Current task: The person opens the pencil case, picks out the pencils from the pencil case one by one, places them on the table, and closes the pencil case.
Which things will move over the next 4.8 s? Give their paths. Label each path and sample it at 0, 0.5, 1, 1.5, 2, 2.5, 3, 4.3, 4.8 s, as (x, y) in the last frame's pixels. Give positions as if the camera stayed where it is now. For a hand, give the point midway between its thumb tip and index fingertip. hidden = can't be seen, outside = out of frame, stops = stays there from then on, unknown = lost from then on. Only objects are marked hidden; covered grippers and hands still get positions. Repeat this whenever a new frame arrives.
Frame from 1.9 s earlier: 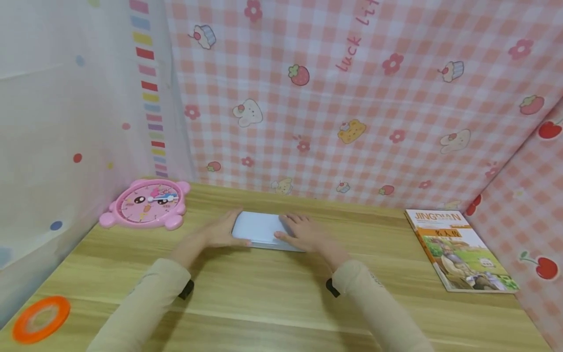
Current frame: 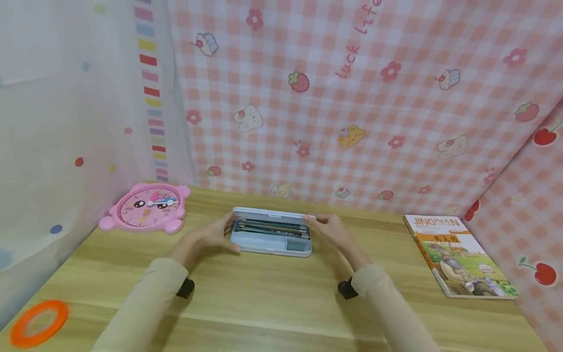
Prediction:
teal green pencil: hidden hidden hidden hidden (270, 221) (299, 220) (348, 225) (352, 229) (352, 229)
right hand: (301, 216) (308, 205) (304, 213) (292, 226) (294, 225) (318, 219) (360, 228) (349, 227) (296, 224)

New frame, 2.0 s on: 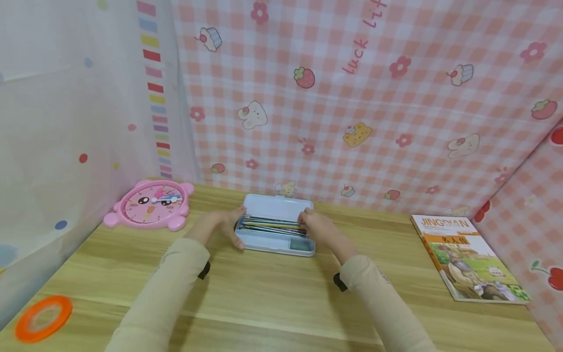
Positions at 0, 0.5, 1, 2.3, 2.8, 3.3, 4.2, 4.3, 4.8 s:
teal green pencil: (274, 221) (306, 223) (360, 229) stops
yellow pencil: (274, 226) (274, 226) (274, 226) (274, 226) (274, 226) (275, 224) (333, 223) (347, 226) (354, 231)
right hand: (298, 224) (322, 219) (365, 228) (354, 227) (300, 223) (294, 226) (349, 223) (357, 226) (368, 233)

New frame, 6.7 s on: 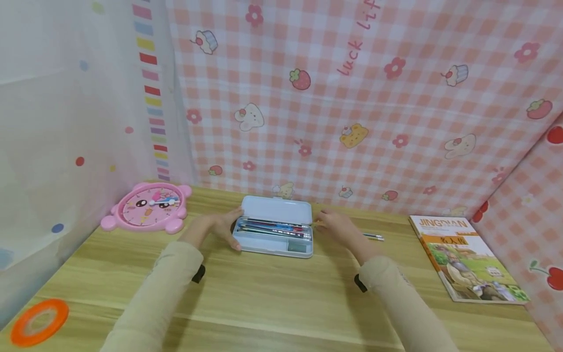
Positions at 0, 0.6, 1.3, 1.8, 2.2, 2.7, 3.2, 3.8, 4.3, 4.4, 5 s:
black striped pencil: hidden (269, 222) (271, 222) (295, 218) (330, 224) (356, 233) (352, 237) stops
right hand: (313, 223) (295, 224) (295, 225) (317, 222) (348, 227) (372, 237) (371, 241) (368, 238) (358, 233) (352, 231) (302, 230)

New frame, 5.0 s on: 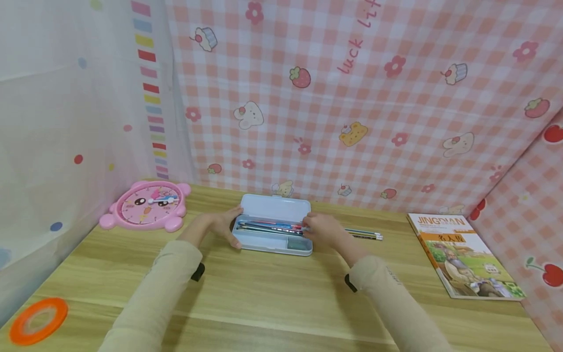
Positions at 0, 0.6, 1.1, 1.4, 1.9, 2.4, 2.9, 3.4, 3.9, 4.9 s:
dark blue patterned pencil: (274, 229) (274, 229) (274, 228) (276, 225) (307, 224) (345, 230) (355, 236) stops
right hand: (301, 228) (293, 231) (295, 230) (302, 228) (328, 229) (358, 234) (369, 239) (367, 239) (363, 237) (297, 229)

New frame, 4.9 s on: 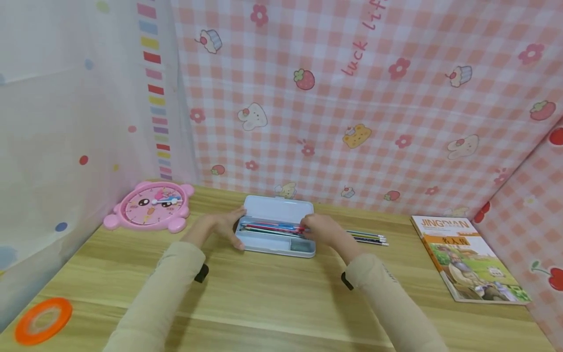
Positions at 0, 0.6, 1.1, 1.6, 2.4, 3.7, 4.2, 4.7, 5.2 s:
red patterned pencil: (274, 229) (274, 230) (283, 225) (313, 225) (358, 238) (369, 248) stops
right hand: (300, 230) (297, 232) (304, 230) (335, 230) (374, 240) (351, 241) (311, 232) (293, 234) (293, 233)

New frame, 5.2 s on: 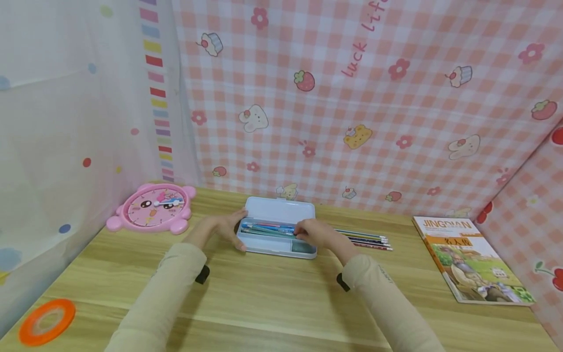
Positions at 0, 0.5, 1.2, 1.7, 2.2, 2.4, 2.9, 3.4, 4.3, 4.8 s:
dark green striped pencil: (274, 233) (274, 230) (276, 232) (276, 232) (285, 231) (298, 230) (332, 231) (356, 237) (355, 246) (353, 246)
right hand: (294, 234) (295, 234) (295, 236) (295, 237) (304, 231) (315, 230) (342, 234) (367, 242) (371, 248) (349, 240)

